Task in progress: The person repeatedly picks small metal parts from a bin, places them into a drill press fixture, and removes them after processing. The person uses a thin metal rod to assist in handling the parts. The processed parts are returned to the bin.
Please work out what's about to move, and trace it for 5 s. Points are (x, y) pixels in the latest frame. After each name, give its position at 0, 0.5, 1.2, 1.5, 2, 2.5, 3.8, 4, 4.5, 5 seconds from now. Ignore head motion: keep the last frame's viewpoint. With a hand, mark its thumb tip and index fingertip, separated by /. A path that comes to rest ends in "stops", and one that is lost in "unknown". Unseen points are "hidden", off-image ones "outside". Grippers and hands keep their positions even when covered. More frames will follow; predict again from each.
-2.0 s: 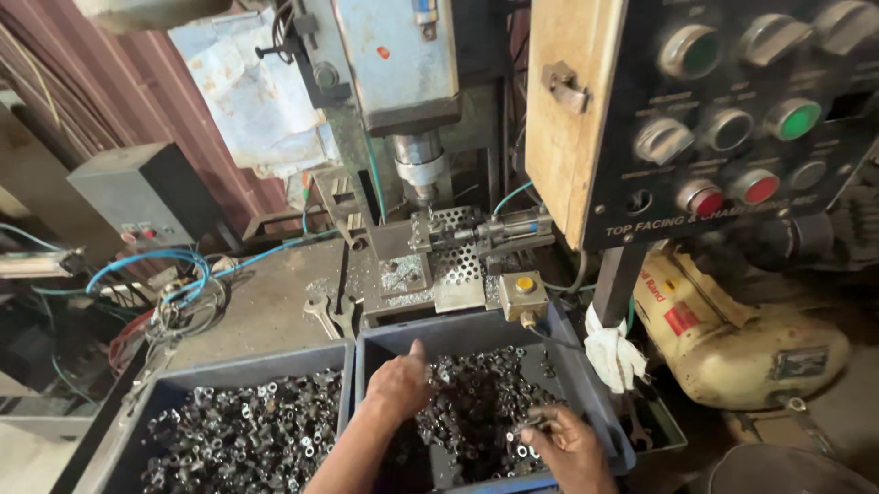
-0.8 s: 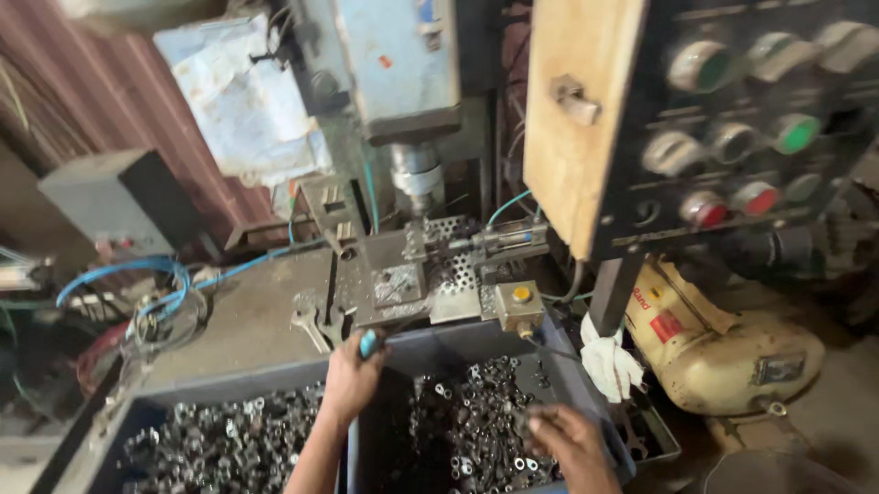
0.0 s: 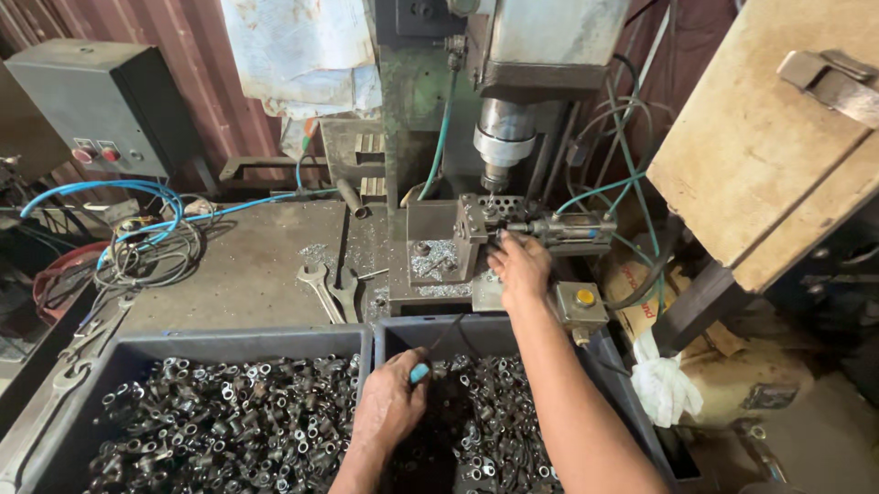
thin metal rod with blue handle: (434, 347) (434, 351) (433, 354) (434, 352) (433, 356) (425, 368) (319, 358) (321, 358) (310, 358) (458, 392)
left hand: (421, 374)/(424, 351) (421, 379)/(422, 352) (422, 378)/(419, 353) (422, 378)/(420, 353) (421, 385)/(421, 358) (419, 387)/(419, 359) (311, 399)/(315, 391) (308, 402)/(310, 399) (300, 404)/(303, 404) (494, 443)/(494, 426)
right hand: (505, 235)/(507, 235) (554, 303)/(562, 282) (523, 453)/(530, 375) (594, 461)/(593, 340) outside outside/(557, 480) (537, 458)/(552, 426) (536, 458)/(549, 424) (534, 454)/(547, 418) (522, 437)/(518, 408)

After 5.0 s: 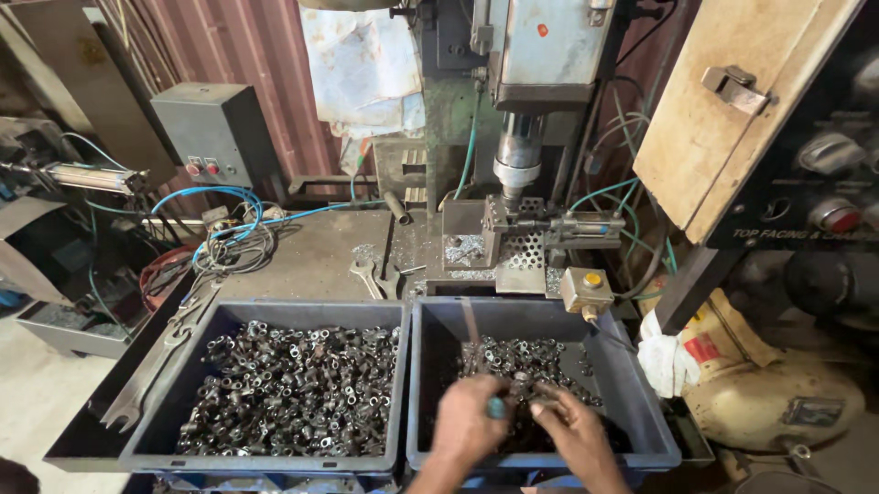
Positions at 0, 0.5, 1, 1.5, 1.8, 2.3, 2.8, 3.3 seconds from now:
thin metal rod with blue handle: (479, 357) (529, 365) (497, 340) (516, 239) (517, 242) (447, 335) (353, 378) (352, 388)
small metal eyelet part: (521, 392) (568, 394) (595, 403) (575, 401) (568, 407) (590, 399) (558, 371) (337, 362)
left hand: (509, 400)/(509, 386) (526, 429)/(522, 362) (499, 356)/(495, 341) (503, 242)/(495, 239) (502, 245)/(493, 247) (438, 357)/(440, 339) (352, 425)/(349, 387) (353, 432)/(346, 382)
right hand: (537, 409)/(535, 386) (573, 401)/(562, 389) (586, 414)/(596, 395) (578, 417)/(579, 401) (577, 420)/(575, 412) (592, 401)/(594, 388) (572, 375)/(567, 370) (353, 368)/(345, 365)

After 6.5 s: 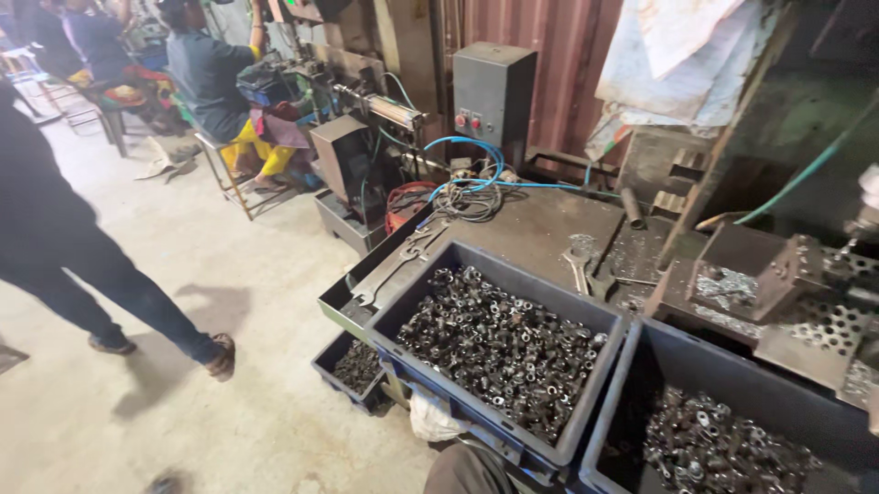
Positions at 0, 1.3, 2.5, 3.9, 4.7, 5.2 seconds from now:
thin metal rod with blue handle: hidden (829, 300) (698, 395) (686, 391) (616, 344) (554, 301)
small metal eyelet part: hidden outside (844, 374) (849, 282) stops
left hand: (254, 452)/(235, 424) (804, 290)/(791, 293) (673, 404)/(682, 392) (670, 400)/(682, 386) (609, 355)/(620, 333) (539, 330)/(544, 325)

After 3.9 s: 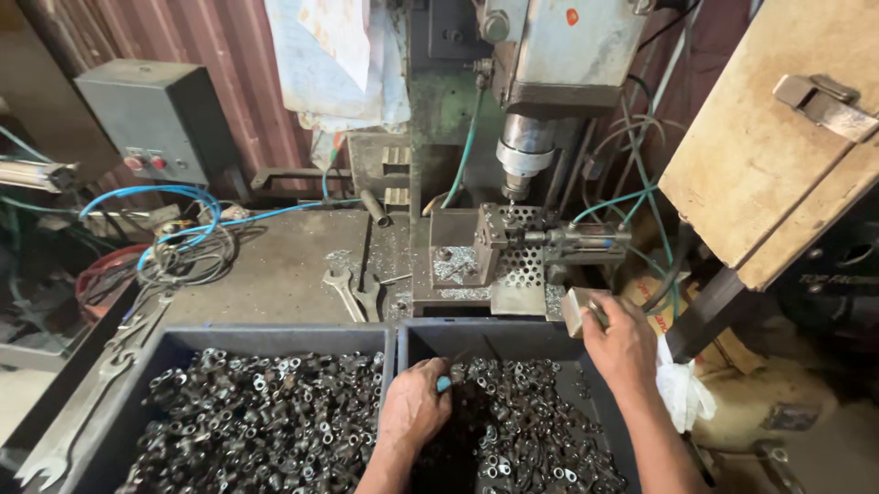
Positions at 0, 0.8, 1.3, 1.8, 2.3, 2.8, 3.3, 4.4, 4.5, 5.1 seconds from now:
thin metal rod with blue handle: (450, 369) (383, 357) (318, 336) (291, 337) (337, 352) (517, 400) (507, 394) (486, 438) (486, 438) (490, 297)
small metal eyelet part: hidden hidden hidden hidden (378, 387) (564, 445) (574, 422) (641, 406) (645, 405) (629, 407)
left hand: (442, 385)/(446, 366) (381, 372)/(383, 344) (313, 374)/(317, 364) (295, 375)/(298, 372) (385, 388)/(375, 382) (559, 442)/(535, 444) (542, 434)/(531, 427) (483, 488)/(478, 439) (482, 488)/(478, 443) (472, 317)/(477, 301)
right hand: (586, 310)/(594, 295) (564, 435)/(575, 401) (569, 444)/(574, 417) (565, 443)/(572, 417) (558, 442)/(567, 414) (558, 460)/(556, 428) (562, 433)/(568, 409) (624, 413)/(629, 394) (629, 413)/(633, 394) (622, 420)/(622, 409)

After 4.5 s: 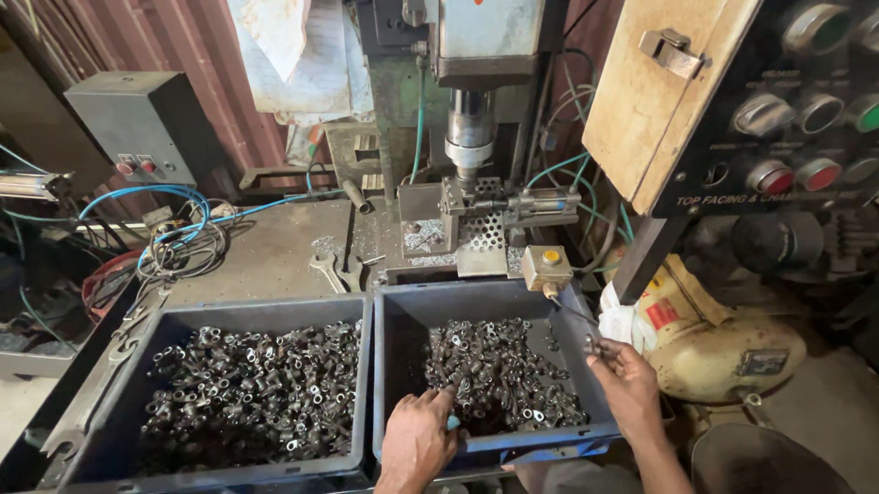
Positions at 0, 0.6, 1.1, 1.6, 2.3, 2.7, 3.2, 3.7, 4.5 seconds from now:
thin metal rod with blue handle: (457, 388) (450, 260) (470, 216) (422, 333) (430, 328) (431, 327) (423, 326) (419, 320) (408, 310)
small metal eyelet part: (599, 349) (588, 351) (588, 352) (588, 338) (477, 233) (489, 257) (482, 218) (471, 205) (471, 205)
left hand: (455, 431)/(450, 393) (434, 278)/(438, 265) (448, 231)/(444, 231) (411, 348)/(413, 333) (416, 350)/(421, 332) (417, 349)/(421, 331) (413, 343)/(415, 327) (411, 339)/(409, 326) (407, 328)/(402, 316)
right hand: (591, 361)/(595, 344) (585, 367)/(585, 358) (584, 369)/(585, 360) (586, 351)/(586, 343) (488, 228)/(486, 230) (502, 259)/(502, 255) (490, 217)/(492, 214) (533, 268)/(538, 244) (493, 376)/(471, 365)

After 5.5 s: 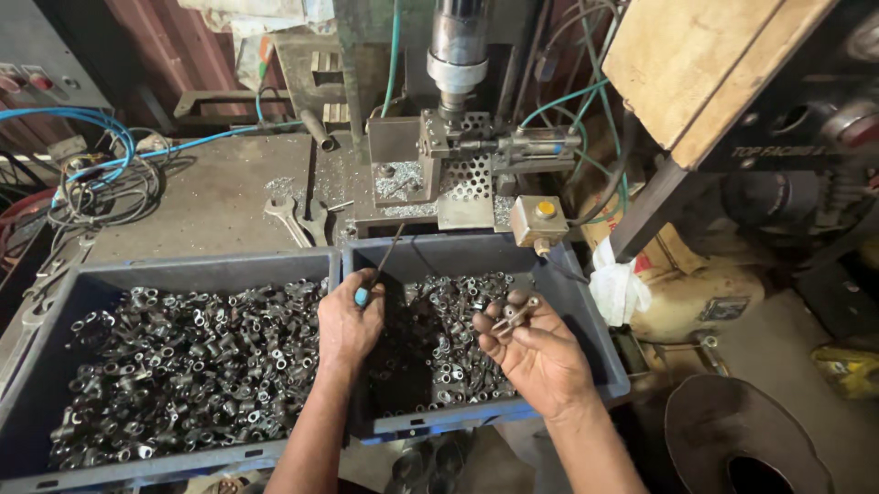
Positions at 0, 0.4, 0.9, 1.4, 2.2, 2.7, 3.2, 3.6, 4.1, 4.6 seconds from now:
thin metal rod with blue handle: (380, 266) (379, 264) (380, 266) (361, 258) (265, 317) (307, 322) (498, 306) (522, 317) (436, 163) (429, 160)
small metal eyelet part: hidden hidden hidden hidden hidden (327, 332) (511, 330) (521, 323) (490, 328) (483, 328)
left hand: (379, 286)/(372, 272) (379, 286)/(371, 272) (379, 287)/(372, 271) (364, 277)/(354, 261) (275, 353)/(271, 364) (336, 333)/(319, 330) (503, 361)/(507, 341) (505, 362)/(521, 300) (414, 182)/(418, 169) (423, 182)/(424, 177)
right hand: (519, 331)/(515, 301) (522, 331)/(521, 300) (530, 339)/(534, 306) (507, 335)/(527, 283) (491, 356)/(493, 325) (486, 358)/(490, 332) (513, 342)/(507, 319) (506, 340)/(506, 319) (487, 347)/(489, 326) (491, 343)/(489, 332)

